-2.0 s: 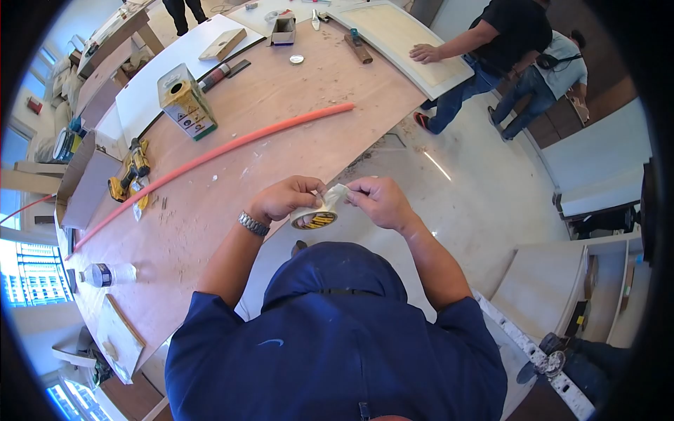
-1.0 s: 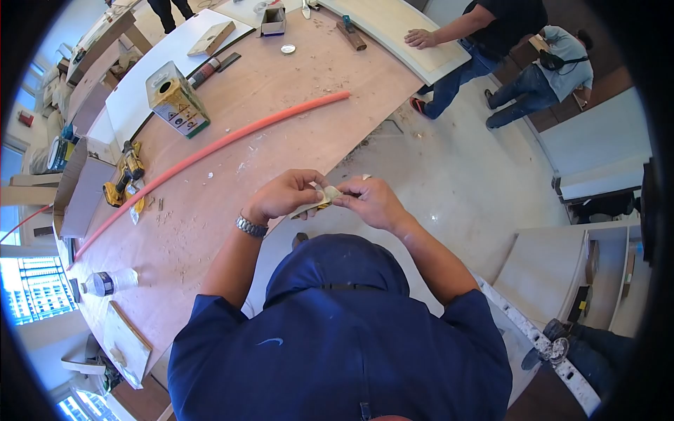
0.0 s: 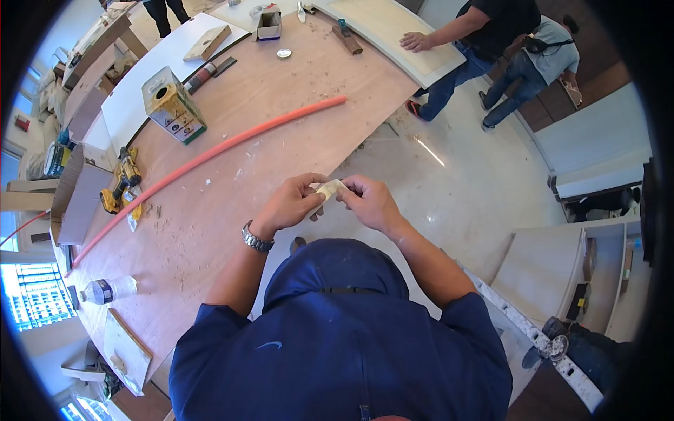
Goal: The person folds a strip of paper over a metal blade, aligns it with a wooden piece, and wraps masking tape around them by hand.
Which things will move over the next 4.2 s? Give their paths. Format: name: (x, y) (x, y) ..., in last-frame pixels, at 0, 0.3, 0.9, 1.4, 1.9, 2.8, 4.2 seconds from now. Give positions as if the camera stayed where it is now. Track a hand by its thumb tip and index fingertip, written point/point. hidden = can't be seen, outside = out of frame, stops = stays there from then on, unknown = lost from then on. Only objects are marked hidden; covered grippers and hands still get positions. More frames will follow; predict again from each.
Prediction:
masking tape roll: (320, 198) (312, 194) (283, 188) (297, 189) (318, 192) (311, 188) (327, 184)
metal blade with paper-wrapped handle: (343, 188) (333, 189) (309, 194) (319, 181) (347, 176) (340, 191) (350, 181)
left hand: (323, 196)/(328, 184) (312, 194)/(317, 180) (286, 189)/(292, 171) (298, 192)/(304, 171) (313, 198)/(321, 179) (306, 194)/(314, 174) (318, 197)/(325, 172)
right hand: (342, 191)/(341, 189) (331, 191)/(326, 185) (301, 193)/(296, 181) (316, 184)/(313, 177) (339, 178)/(340, 173) (342, 186)/(337, 174) (342, 187)/(350, 179)

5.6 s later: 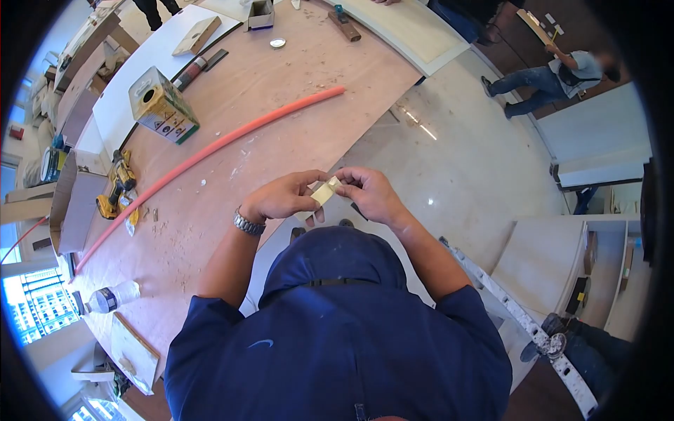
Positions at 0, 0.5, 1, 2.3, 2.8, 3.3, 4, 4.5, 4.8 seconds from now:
masking tape roll: (321, 195) (321, 198) (324, 205) (329, 208) (319, 184) (315, 167) (337, 156) (341, 174) (328, 167)
metal blade with paper-wrapped handle: (349, 197) (346, 179) (339, 182) (352, 201) (340, 173) (339, 143) (339, 121) (334, 130) (344, 133)
left hand: (317, 207)/(334, 186) (319, 210)/(333, 185) (322, 216)/(336, 190) (329, 227)/(333, 192) (333, 186)/(335, 169) (311, 152)/(307, 153) (308, 135)/(316, 137) (306, 143)/(308, 143) (312, 141)/(315, 140)
right hand: (338, 189)/(333, 180) (343, 180)/(343, 173) (342, 188)/(344, 185) (344, 193)/(342, 187) (339, 174)/(337, 165) (350, 175)/(354, 141) (335, 181)/(337, 160) (345, 201)/(340, 174) (342, 197)/(338, 174)

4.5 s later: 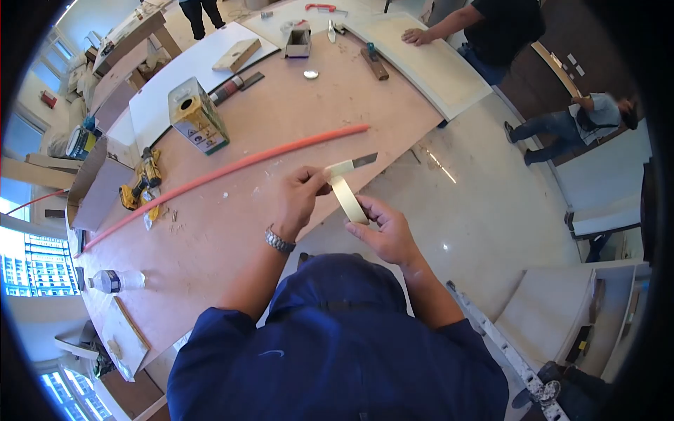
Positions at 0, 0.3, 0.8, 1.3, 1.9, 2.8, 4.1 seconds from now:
masking tape roll: (351, 204) (340, 197) (363, 198) (360, 185) (350, 208) (336, 226) (332, 229)
metal blade with paper-wrapped handle: (351, 164) (358, 168) (379, 167) (388, 161) (385, 167) (365, 210) (353, 200)
left hand: (324, 173)/(326, 174) (329, 172)/(332, 171) (349, 171)/(349, 163) (364, 189)/(365, 168) (350, 188)/(362, 181) (352, 212)/(354, 213) (339, 204)/(343, 208)
right hand: (351, 229)/(350, 205) (349, 226)/(349, 205) (365, 167)/(360, 167) (383, 157)/(383, 164) (376, 164)/(373, 167) (363, 214)/(359, 199) (354, 206)/(347, 201)

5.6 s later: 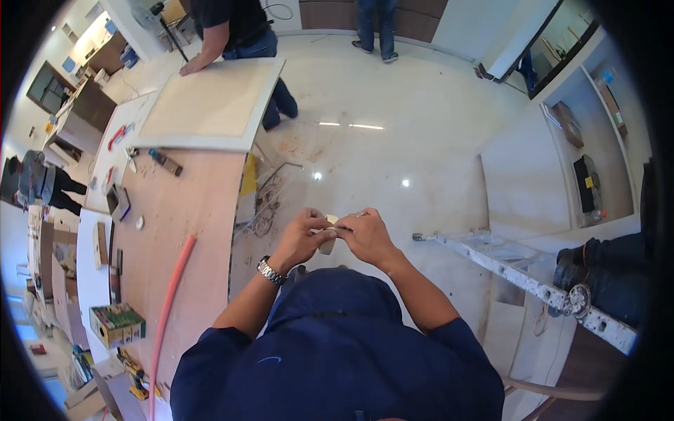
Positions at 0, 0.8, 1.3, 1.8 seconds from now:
masking tape roll: (327, 240) (385, 51) outside outside
metal blade with paper-wrapped handle: (335, 228) (399, 46) outside outside
left hand: (333, 232)/(332, 228) (388, 47)/(387, 46) outside outside
right hand: (337, 232)/(339, 230) (403, 36)/(404, 34) (380, 13)/(385, 17) (334, 22)/(341, 25)

